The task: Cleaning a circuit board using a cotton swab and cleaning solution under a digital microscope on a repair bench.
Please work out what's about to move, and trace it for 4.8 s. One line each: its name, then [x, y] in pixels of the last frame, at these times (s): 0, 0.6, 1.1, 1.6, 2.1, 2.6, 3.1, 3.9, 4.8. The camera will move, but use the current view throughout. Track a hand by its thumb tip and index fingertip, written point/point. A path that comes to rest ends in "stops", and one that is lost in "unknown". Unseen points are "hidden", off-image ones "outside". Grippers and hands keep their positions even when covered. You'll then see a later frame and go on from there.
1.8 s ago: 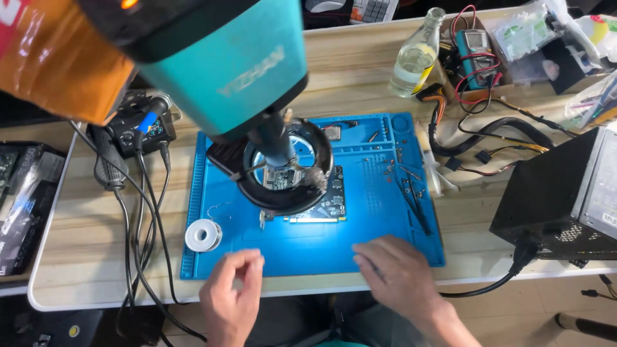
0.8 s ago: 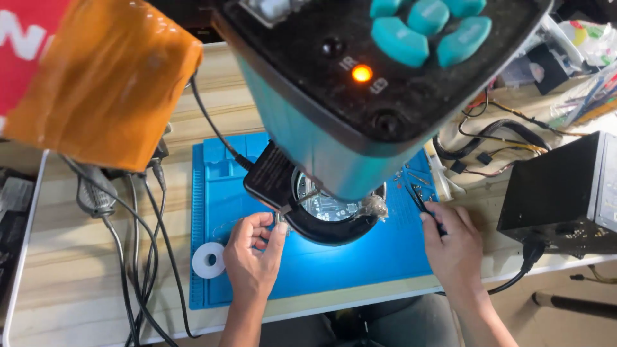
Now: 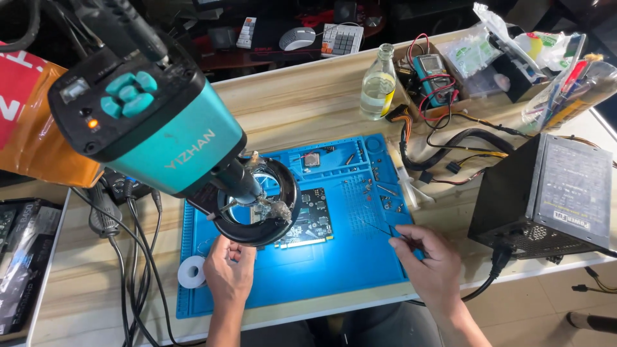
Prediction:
black tweezers: [393, 236] [374, 250] [327, 243] [326, 234] [386, 227] [373, 181] [369, 147] [445, 259] [300, 251]
left hand: [248, 241]/[246, 249] [253, 236]/[250, 230] [254, 241]/[253, 234] [255, 240]/[252, 235] [250, 246]/[250, 246] [251, 243]/[251, 242] [253, 242]/[251, 238] [256, 245]/[253, 240] [258, 240]/[256, 234]
right hand: [394, 242]/[397, 229] [378, 255]/[379, 243] [332, 242]/[332, 242] [338, 232]/[333, 239] [399, 228]/[395, 229] [384, 182]/[381, 185] [388, 157]/[385, 162] [457, 272]/[455, 266] [308, 251]/[311, 256]

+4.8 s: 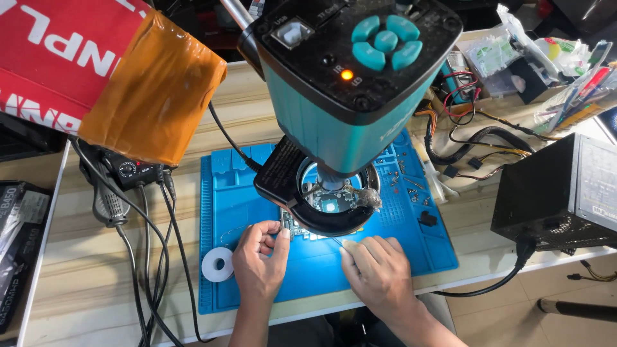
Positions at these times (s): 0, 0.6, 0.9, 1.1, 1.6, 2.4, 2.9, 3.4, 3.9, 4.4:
black tweezers: [339, 244] [335, 249] [338, 244] [346, 241] [443, 224] [460, 199] [463, 267] [395, 265] [373, 264] [346, 253]
left hand: [285, 232]/[281, 225] [287, 232]/[282, 227] [287, 233]/[282, 227] [286, 234]/[283, 228] [282, 233]/[277, 228] [275, 233]/[270, 238] [273, 236]/[269, 244] [287, 234]/[274, 226] [283, 236]/[278, 233] [274, 229]/[273, 231]
right hand: [345, 244]/[347, 249] [339, 253]/[344, 257] [352, 243]/[349, 265] [358, 238]/[350, 251] [460, 234]/[450, 246] [480, 210]/[472, 216] [475, 279]/[482, 272] [401, 277]/[405, 265] [378, 278]/[381, 267] [350, 262]/[353, 253]

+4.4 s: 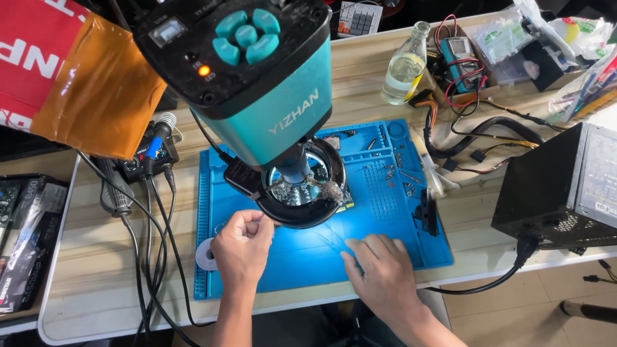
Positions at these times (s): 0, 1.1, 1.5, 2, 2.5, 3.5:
graphics card circuit board: [307, 193] [304, 201] [301, 204] [307, 202] [311, 204] [311, 207]
black tweezers: [339, 245] [346, 225] [360, 224] [465, 229] [464, 240] [381, 222]
small round metal disc: hidden hidden [346, 206] [450, 208] [449, 216] [449, 221]
left hand: [268, 220]/[268, 222] [262, 228]/[261, 229] [262, 229]/[261, 230] [269, 235]/[267, 234] [275, 236]/[271, 233] [277, 238]/[273, 237]
right hand: [343, 254]/[347, 245] [354, 233]/[355, 231] [374, 235]/[373, 236] [481, 245]/[479, 250] [476, 254]/[475, 251] [380, 238]/[385, 234]

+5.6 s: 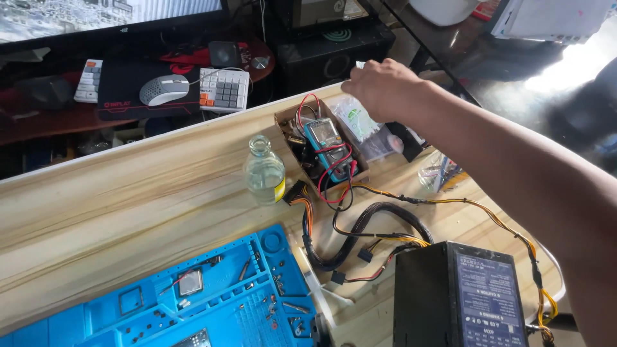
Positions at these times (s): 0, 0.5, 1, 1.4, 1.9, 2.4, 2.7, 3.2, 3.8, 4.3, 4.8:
plastic bag of cotton swabs: [359, 118] [355, 114] outside outside outside outside [316, 323] [331, 243] stops
glass bottle with yellow label: [264, 172] [264, 172] [264, 172] [264, 172] [264, 172] [264, 172] [264, 172] [264, 172] [262, 218] [242, 337] [254, 310]
right hand: [380, 108]/[348, 89] [378, 118]/[357, 102] outside/[318, 338] outside outside outside outside outside outside outside outside

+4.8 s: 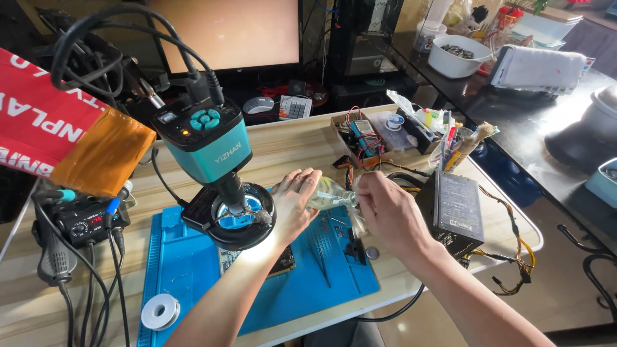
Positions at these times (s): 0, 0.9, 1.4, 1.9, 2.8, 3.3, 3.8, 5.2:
white cotton swab: [345, 199] [349, 179] [379, 199] [369, 262] [295, 267] hidden hidden [274, 264]
glass bottle with yellow label: [326, 195] [326, 179] [312, 145] [315, 146] hidden hidden [314, 144] [314, 144]
left hand: [318, 203]/[318, 172] [312, 194]/[315, 160] [325, 161]/[303, 141] [325, 173]/[297, 148] [232, 273]/[216, 256] [228, 269]/[221, 261] [231, 276]/[220, 263] [223, 281]/[218, 287]
right hand: [362, 198]/[365, 189] [364, 186]/[371, 173] [396, 212]/[391, 203] [380, 268]/[378, 267] [301, 268]/[300, 271] [296, 266]/[292, 273] [291, 264]/[295, 279] [295, 262]/[287, 268]

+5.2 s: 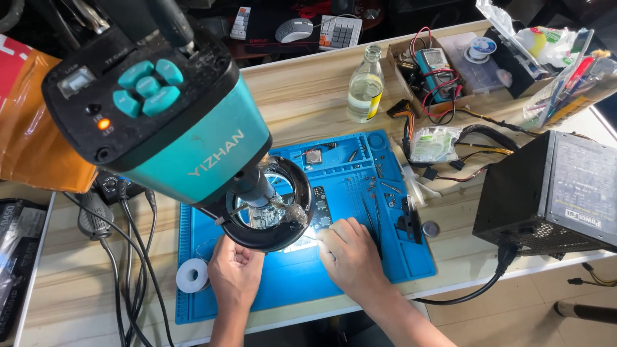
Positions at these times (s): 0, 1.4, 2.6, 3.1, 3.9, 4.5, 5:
left hand: [256, 248]/[250, 254] [251, 248]/[249, 229] [258, 242]/[253, 242] [257, 247]/[249, 257] [255, 246]/[249, 229] stops

